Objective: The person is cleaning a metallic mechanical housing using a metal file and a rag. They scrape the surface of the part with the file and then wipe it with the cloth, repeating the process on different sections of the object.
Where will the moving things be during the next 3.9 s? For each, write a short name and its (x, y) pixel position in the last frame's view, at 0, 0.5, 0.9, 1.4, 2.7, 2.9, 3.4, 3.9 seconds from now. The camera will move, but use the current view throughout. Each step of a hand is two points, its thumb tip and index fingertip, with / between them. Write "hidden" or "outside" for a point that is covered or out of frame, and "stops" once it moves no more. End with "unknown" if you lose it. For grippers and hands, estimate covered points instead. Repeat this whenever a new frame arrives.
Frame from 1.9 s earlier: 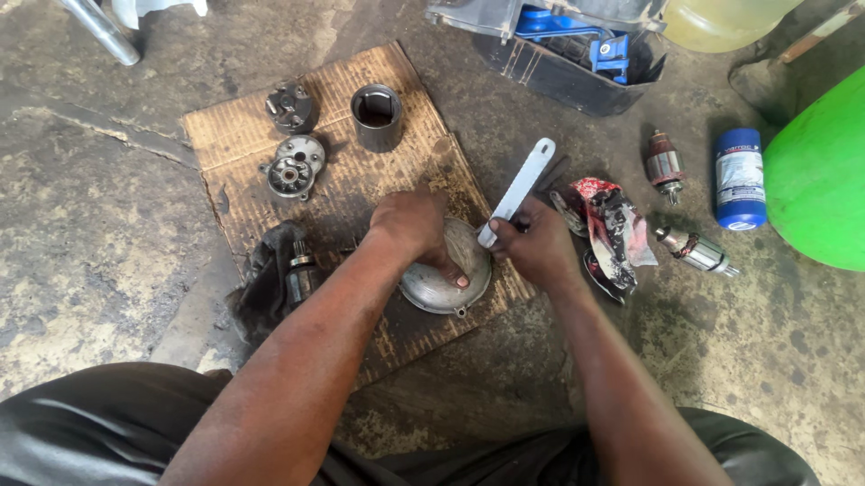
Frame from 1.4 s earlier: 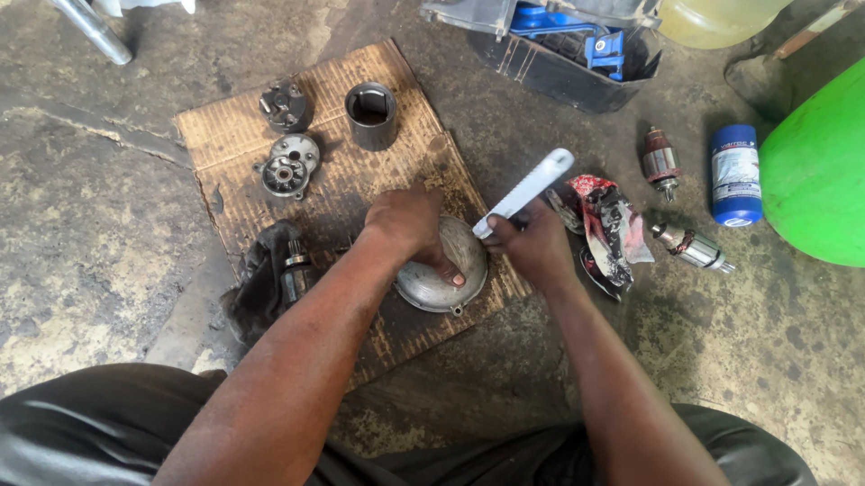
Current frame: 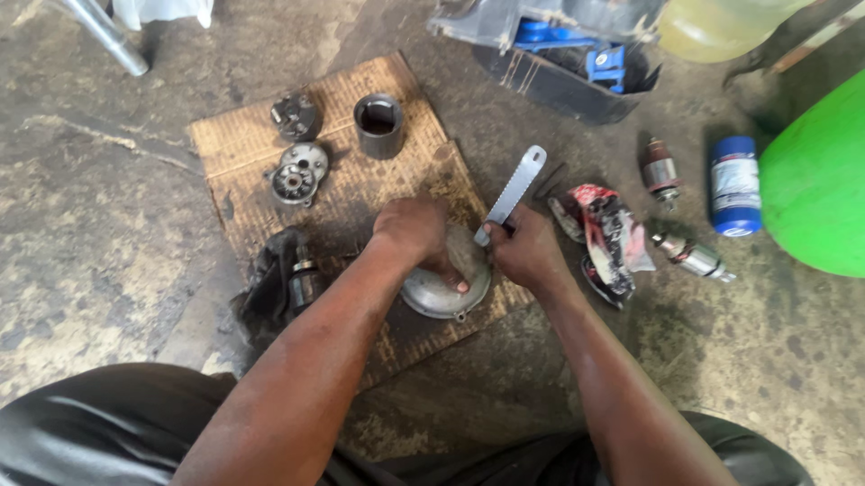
flat metal file blade: (511, 196) (499, 195) (500, 197) (496, 197) (528, 208) (521, 208) (523, 206) (513, 239)
left hand: (461, 294)/(433, 216) (460, 293)/(438, 209) (460, 291)/(435, 211) (460, 293)/(435, 209) (457, 290)/(437, 210) (457, 289)/(437, 210) (459, 293)/(438, 206) (456, 289)/(442, 192)
right hand: (488, 224)/(490, 217) (487, 224)/(489, 216) (484, 223)/(489, 217) (487, 226)/(488, 219) (499, 240)/(495, 241) (496, 246)/(491, 247) (497, 239)/(493, 235) (528, 270)/(533, 227)

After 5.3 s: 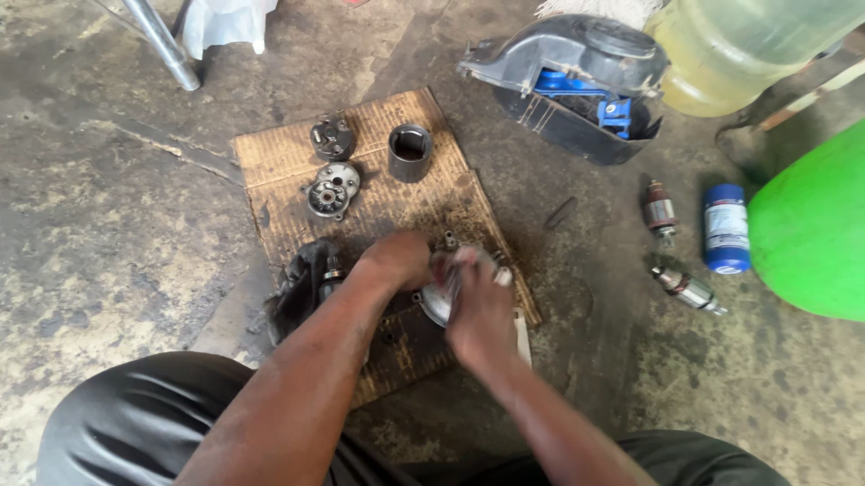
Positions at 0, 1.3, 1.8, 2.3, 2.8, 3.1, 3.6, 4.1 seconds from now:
round silver metal housing cover: (449, 290) (481, 298) (481, 296) (482, 291) (486, 290) (477, 298) stops
flat metal file blade: (522, 337) (511, 245) (537, 238) (542, 230) (540, 230) (509, 244) (513, 241) (503, 224)
stained red and white rag: (459, 267) (449, 393) stops
left hand: (421, 273)/(416, 260) (443, 290)/(437, 244) (436, 293)/(436, 246) (431, 291)/(436, 245) (435, 286)/(441, 244) stops
right hand: (463, 300)/(465, 261) (509, 243)/(516, 240) (531, 231)/(541, 228) (516, 234)/(524, 227) (516, 236)/(522, 229) (498, 243)/(510, 236) (506, 240)/(514, 237) (479, 245)/(487, 237)

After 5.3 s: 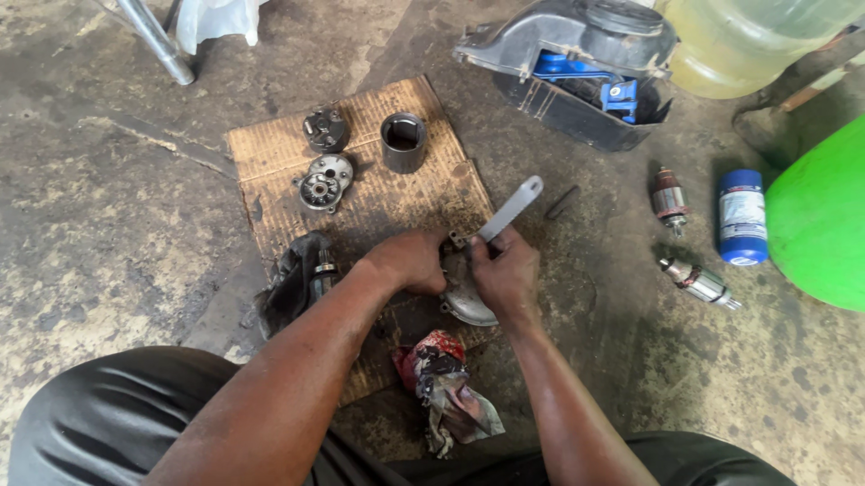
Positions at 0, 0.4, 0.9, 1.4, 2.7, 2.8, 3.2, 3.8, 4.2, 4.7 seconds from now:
flat metal file blade: (508, 212) (505, 218) (503, 231) (548, 215) (512, 226) (502, 242) (490, 298) (479, 280) (508, 256) (493, 272)
left hand: (431, 279)/(437, 243) (434, 280)/(441, 247) (433, 283)/(438, 244) (432, 281)/(439, 243) (431, 279)/(437, 239) (431, 281)/(438, 237) (434, 280)/(436, 242) (431, 279)/(437, 241) (434, 283)/(435, 237) (433, 279)/(421, 273)
right hand: (475, 238)/(480, 230) (473, 243)/(477, 238) (479, 246)/(479, 243) (509, 225)/(511, 220) (491, 230)/(490, 220) (482, 242)/(481, 221) (480, 284)/(468, 257) (475, 284)/(469, 260) (482, 250)/(486, 238) (471, 261)/(468, 248)

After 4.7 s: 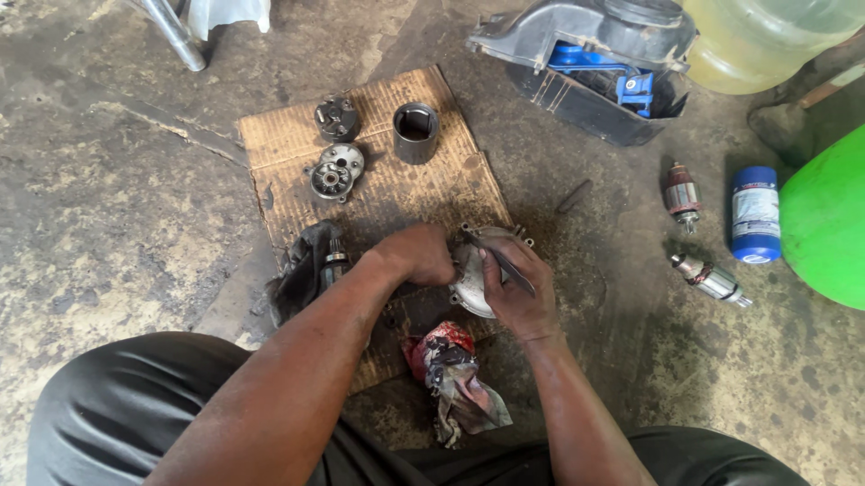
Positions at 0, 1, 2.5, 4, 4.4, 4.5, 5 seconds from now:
round silver metal housing cover: (480, 274) (459, 251) (499, 243) (491, 241) (499, 239) (509, 243) (513, 258)
flat metal file blade: (504, 263) (594, 199) (536, 245) (536, 238) (535, 235) (537, 233) (536, 228)
left hand: (442, 270)/(430, 263) (483, 223)/(487, 195) (471, 260)/(501, 220) (460, 258)/(497, 219) (476, 256)/(496, 220) (488, 256)/(498, 232) (482, 263)/(509, 232)
right hand: (482, 252)/(480, 239) (560, 214)/(549, 216) (543, 258)/(537, 232) (544, 245)/(533, 222) (543, 249)/(537, 223) (544, 247)/(541, 217) (544, 243)/(543, 216)

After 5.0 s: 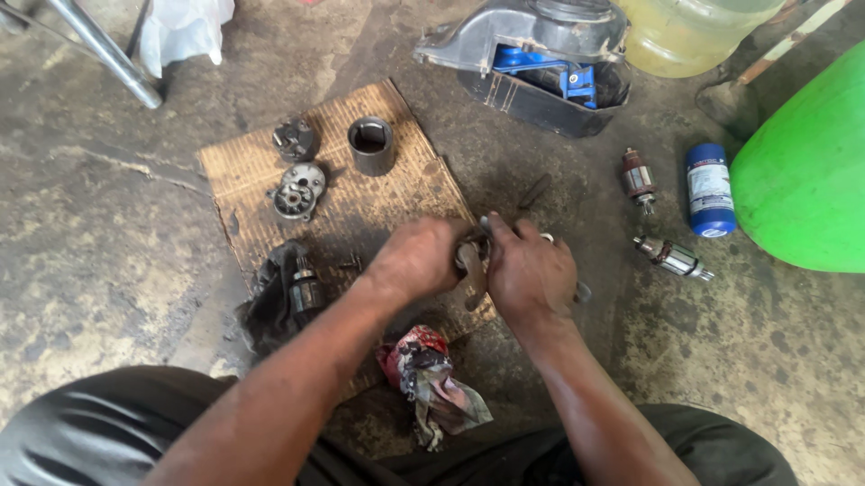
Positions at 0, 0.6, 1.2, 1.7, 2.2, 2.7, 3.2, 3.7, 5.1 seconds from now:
round silver metal housing cover: (470, 258) (444, 240) (439, 240) (437, 241) (436, 239) (437, 243) (437, 239) (439, 240) (458, 232)
flat metal file blade: (488, 227) (478, 226) (495, 231) (501, 214) (488, 230) (483, 244) (489, 237) (490, 233) (496, 230)
left hand: (440, 267)/(465, 233) (426, 263)/(448, 224) (423, 260)/(442, 225) (419, 258)/(447, 228) (435, 260)/(446, 234) (428, 262)/(443, 234) (433, 263)/(445, 239) (423, 261)/(446, 232) (446, 254)/(449, 219)
right hand: (497, 240)/(494, 215) (497, 235)/(485, 217) (510, 240)/(495, 220) (508, 237)/(494, 210) (488, 235)/(489, 227) (475, 245)/(484, 253) (478, 239)/(487, 243) (482, 245)/(493, 246) (503, 240)/(497, 218)

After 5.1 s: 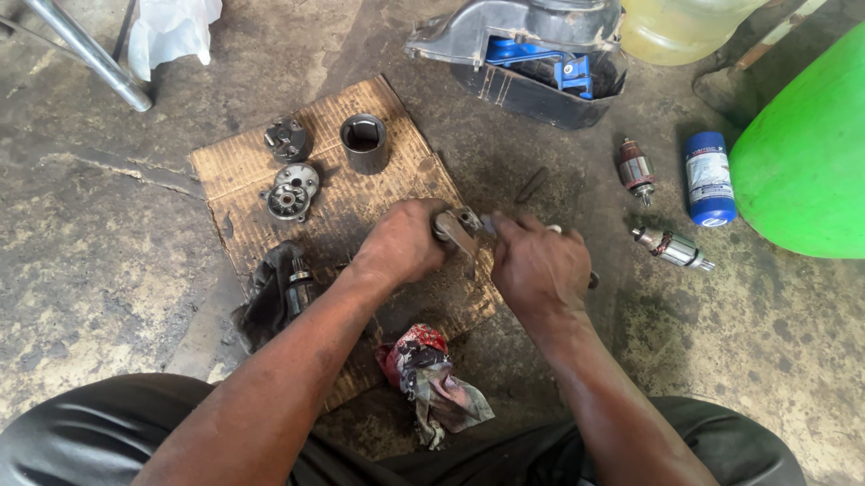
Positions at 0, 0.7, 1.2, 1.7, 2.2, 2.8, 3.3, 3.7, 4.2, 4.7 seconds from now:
flat metal file blade: (492, 225) (478, 227) (465, 252) (478, 222) (479, 210) (479, 221) (483, 218) (482, 221) (486, 222) (489, 215)
left hand: (442, 251)/(445, 216) (439, 247)/(444, 219) (422, 247)/(434, 206) (416, 254)/(443, 214) stops
right hand: (499, 235)/(493, 214) (489, 241)/(488, 221) (477, 262)/(476, 255) (490, 227)/(480, 216) (496, 223)/(487, 213) (496, 228)/(498, 209) (500, 228)/(501, 212) (491, 234)/(488, 213) (494, 231)/(493, 213) (496, 229)/(498, 214)

